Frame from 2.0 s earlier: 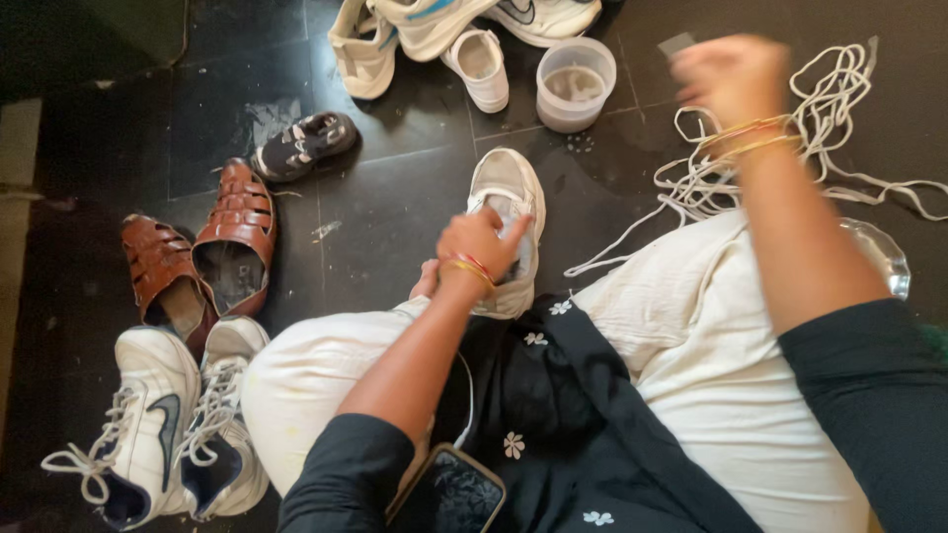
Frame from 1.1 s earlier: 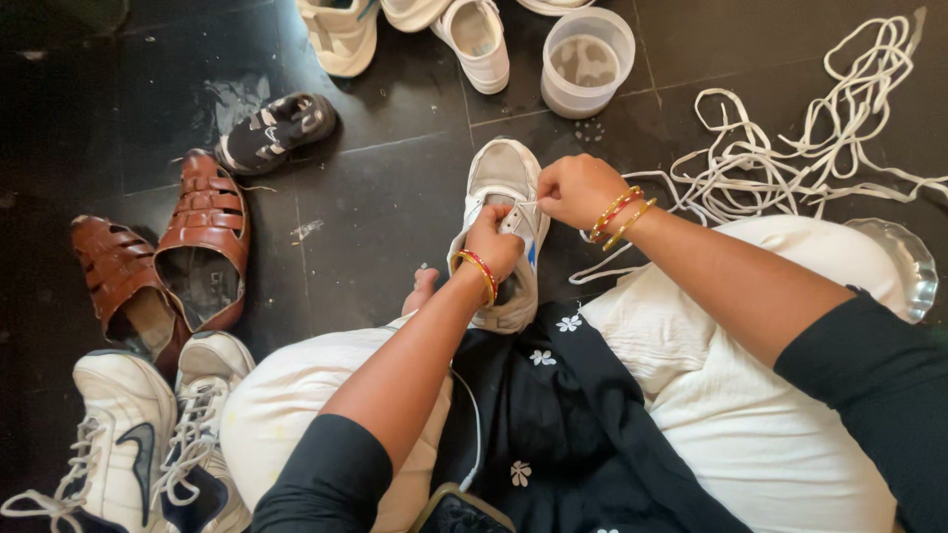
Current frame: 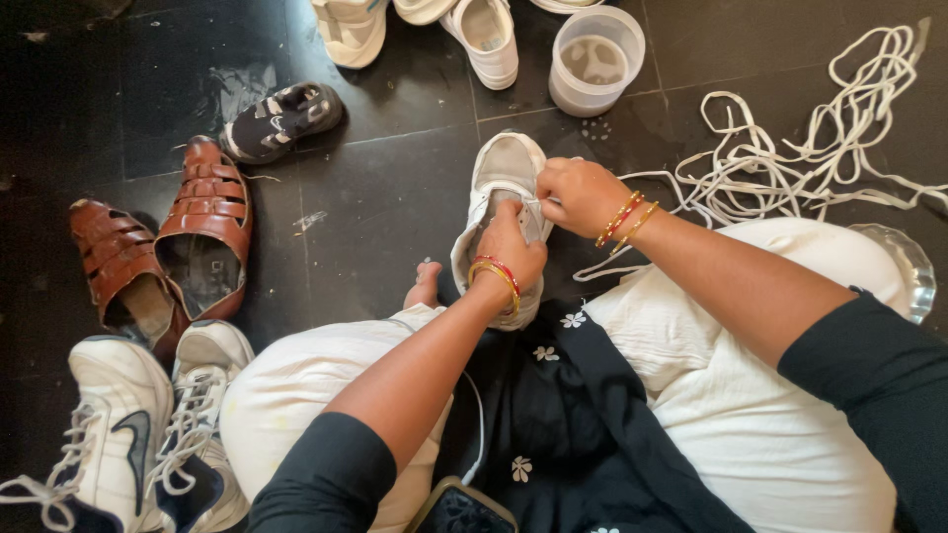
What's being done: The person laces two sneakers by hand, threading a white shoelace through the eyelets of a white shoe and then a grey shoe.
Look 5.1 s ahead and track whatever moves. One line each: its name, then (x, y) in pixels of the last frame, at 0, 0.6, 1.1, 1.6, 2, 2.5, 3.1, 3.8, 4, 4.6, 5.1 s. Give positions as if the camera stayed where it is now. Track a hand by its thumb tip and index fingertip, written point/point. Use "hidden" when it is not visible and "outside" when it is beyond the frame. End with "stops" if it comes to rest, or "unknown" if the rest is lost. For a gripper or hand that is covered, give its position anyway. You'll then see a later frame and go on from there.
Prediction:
white-grey sneaker: (502, 225) (506, 223) (506, 208) (509, 184) (510, 188) (500, 192) (507, 201) (450, 196) (465, 205) (465, 203) (472, 198)
white shoelace: (644, 175) (647, 173) (654, 187) (658, 180) (602, 264) (620, 186) (593, 148) (651, 146) (644, 165) (572, 251) (607, 143)
left hand: (534, 242)/(517, 204) (559, 244)/(531, 230) (525, 220)/(536, 207) (515, 217)/(527, 209) (510, 216)/(507, 211) (509, 217)/(513, 213) (502, 223)/(509, 219) (445, 209)/(453, 215) (471, 231)/(469, 224) (467, 230)/(485, 220) (474, 216)/(487, 214)
right hand: (545, 204)/(547, 200) (546, 206)/(547, 194) (558, 198)/(560, 188) (560, 221)/(553, 211) (535, 207)/(539, 207) (533, 189)/(537, 190) (661, 81)/(653, 80) (870, 35)/(852, 41) (881, 36)/(870, 33) (520, 210)/(521, 202) (698, 94)/(707, 94)

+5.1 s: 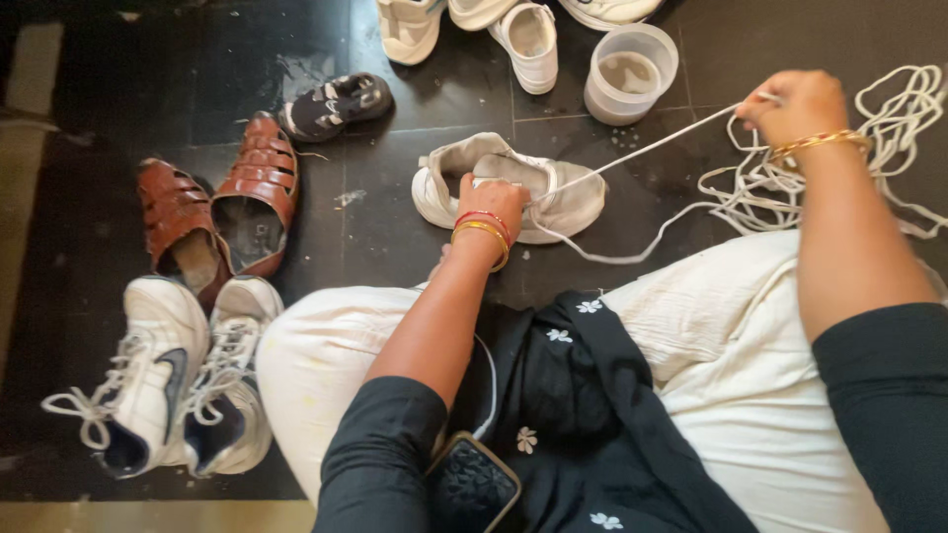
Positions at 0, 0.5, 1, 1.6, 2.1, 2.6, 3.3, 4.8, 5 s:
white-grey sneaker: (510, 188) (507, 194) (508, 193) (506, 187) (445, 187) (462, 187) (448, 180) (487, 200) (491, 202)
white shoelace: (644, 150) (631, 145) (638, 164) (625, 176) (606, 142) (615, 181) (551, 232) (572, 233) (573, 233)
left hand: (509, 205)/(521, 205) (504, 214)/(516, 205) (502, 218)/(512, 206) (515, 206)/(515, 198) (452, 183)/(455, 185) (492, 193)/(480, 188) (467, 164)/(463, 165) (528, 200)/(524, 197) (518, 222)/(532, 206)
right hand: (739, 109)/(747, 109) (552, 205)/(555, 194) (735, 124)/(757, 115) (530, 223)/(532, 219) (741, 82)/(744, 91) (675, 196)/(684, 191) (580, 261)/(596, 260) (561, 185)/(568, 178) (566, 187)/(550, 183)

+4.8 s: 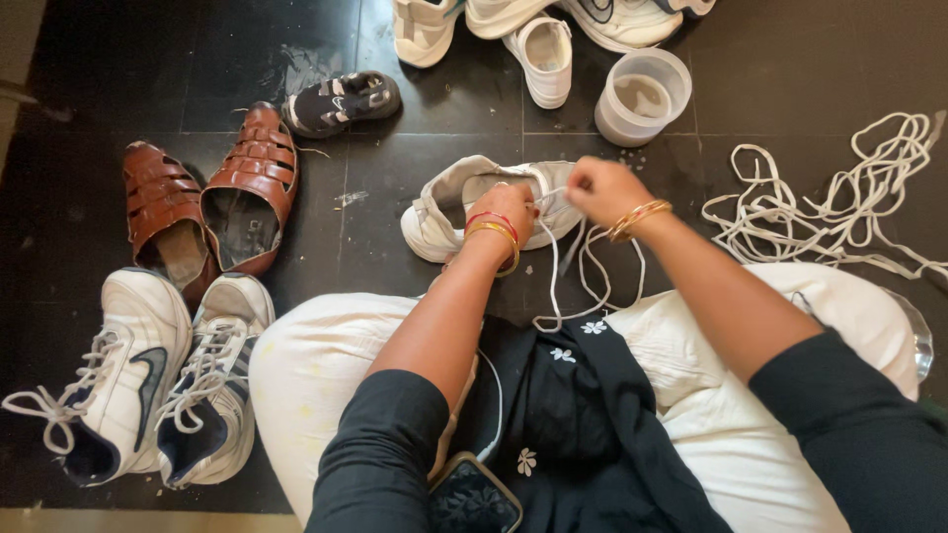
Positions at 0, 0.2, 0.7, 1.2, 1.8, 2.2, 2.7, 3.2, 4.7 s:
white-grey sneaker: (492, 206) (496, 208) (508, 219) (518, 227) (527, 243) (534, 247) (531, 248) (539, 246) (562, 246)
white shoelace: (575, 244) (578, 245) (573, 192) (601, 203) (569, 253) (574, 258) (577, 262) (585, 254) (584, 241)
left hand: (534, 208)/(529, 205) (522, 230)/(536, 215) (512, 232)/(511, 223) (492, 185)/(502, 159) (527, 180)/(516, 186) (535, 179)/(528, 184) (538, 182)/(536, 181) (532, 188)/(537, 182) (547, 206)/(563, 201)
right hand: (567, 196)/(574, 189) (575, 199)/(558, 193) (608, 141)/(603, 148) (685, 93)/(684, 85) (559, 194)/(566, 192) (551, 192)/(556, 192) (538, 197)/(552, 204) (550, 192)/(558, 183) (585, 202)/(585, 195)

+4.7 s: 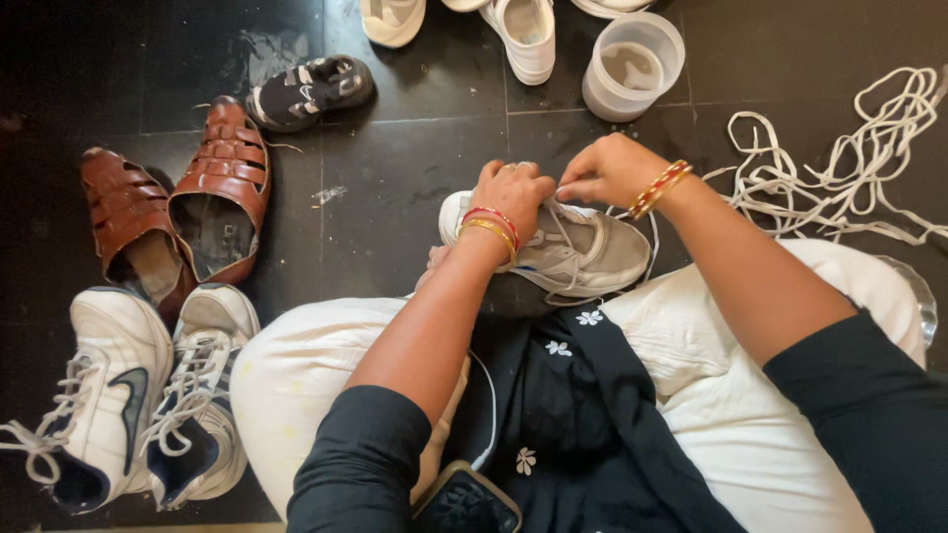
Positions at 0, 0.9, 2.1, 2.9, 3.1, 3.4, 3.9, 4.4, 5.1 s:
white-grey sneaker: (548, 243) (519, 195) (503, 203) (506, 204) (510, 204) (507, 207) stops
white shoelace: (570, 237) (625, 184) (620, 180) (658, 146) (632, 188) (587, 172) (700, 193) (505, 186) (616, 165)
left hand: (531, 203)/(547, 197) (506, 179)/(521, 161) (481, 213)/(481, 195) (481, 201)/(484, 196) (483, 215)/(490, 203) (471, 202)/(470, 196) (494, 213)/(502, 210) (501, 129)/(511, 115) (487, 186)/(491, 161)
right hand: (569, 197)/(568, 189) (643, 183)/(648, 148) (682, 157)/(708, 132) (765, 124)/(767, 132) (651, 171)/(667, 112) (586, 171)/(579, 182) (684, 147)/(692, 157) (541, 280)/(551, 275) (719, 45)/(694, 57)

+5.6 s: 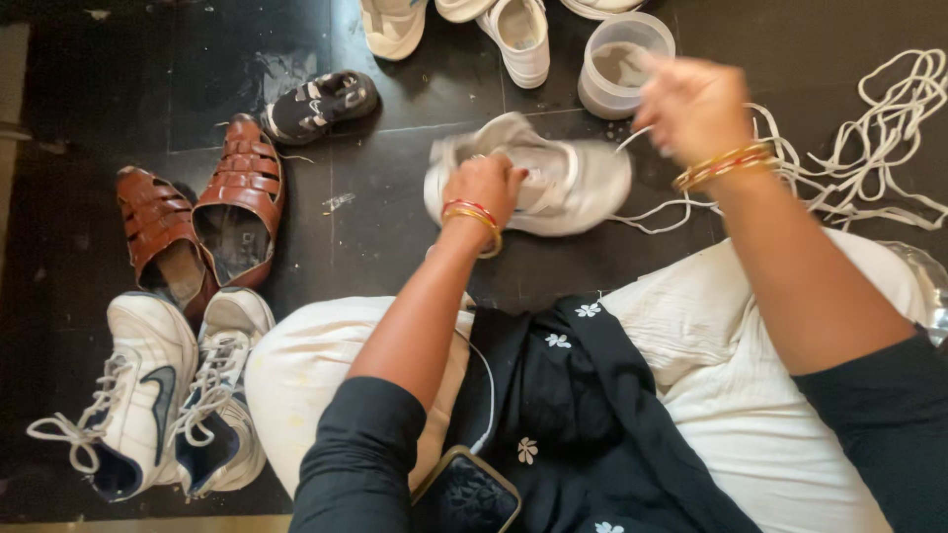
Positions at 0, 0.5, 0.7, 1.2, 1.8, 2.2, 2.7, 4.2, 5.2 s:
white-grey sneaker: (527, 181) (530, 198) stops
white shoelace: (637, 141) (655, 181) (655, 179) (654, 184) (657, 183) (651, 188) (651, 183) (574, 243) (606, 224)
left hand: (525, 173)/(510, 177) (529, 199)/(529, 192) (530, 197)/(532, 191) (524, 189)/(532, 189) (515, 204)/(524, 190) (519, 211)/(523, 205) (535, 223)/(534, 212) (523, 223)/(525, 210) (532, 234)/(529, 222)
right hand: (653, 87)/(639, 64) (557, 199)/(564, 198) (554, 204)/(560, 203) (545, 209)/(550, 208) (538, 210)/(545, 203) (548, 224)/(557, 215) (554, 236)/(568, 230) (542, 211)/(542, 211) (599, 177)/(589, 157)

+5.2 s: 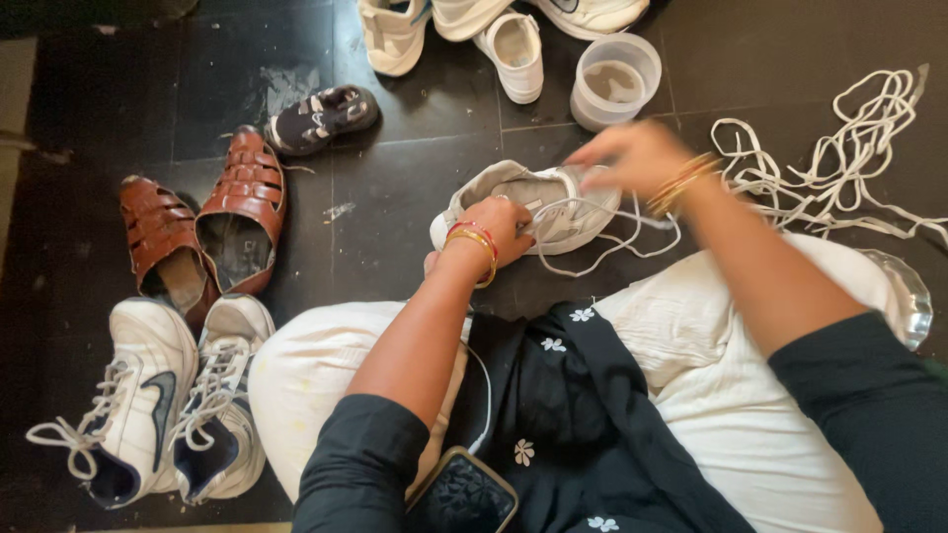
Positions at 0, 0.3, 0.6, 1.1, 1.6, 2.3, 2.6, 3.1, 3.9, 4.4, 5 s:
white-grey sneaker: (527, 207) (525, 207) (529, 214) (525, 215) (529, 213) (529, 212) (529, 209) (532, 217) (511, 188) stops
white shoelace: (600, 230) (590, 256) (645, 153) (541, 226) (622, 154) (588, 185) (570, 186) (592, 186) (582, 195) (577, 203) (604, 212)
left hand: (528, 239)/(525, 228) (526, 237)/(523, 229) (520, 239)/(524, 230) (524, 240)/(526, 226) (527, 236)/(525, 230) (531, 233)/(534, 217) (537, 226)/(537, 219) (511, 185)/(512, 167) (500, 177)/(487, 164) (509, 190)/(499, 195) (476, 168)/(456, 142)
right hand: (592, 184)/(583, 164) (557, 210)/(557, 201) (774, 63)/(781, 62) (557, 203)/(534, 199) (704, 88)/(710, 88) (559, 204)/(550, 196) (567, 188)/(569, 186) (602, 174)/(579, 149) (536, 211)/(545, 204) (570, 287)/(572, 279) (649, 104)/(653, 89)

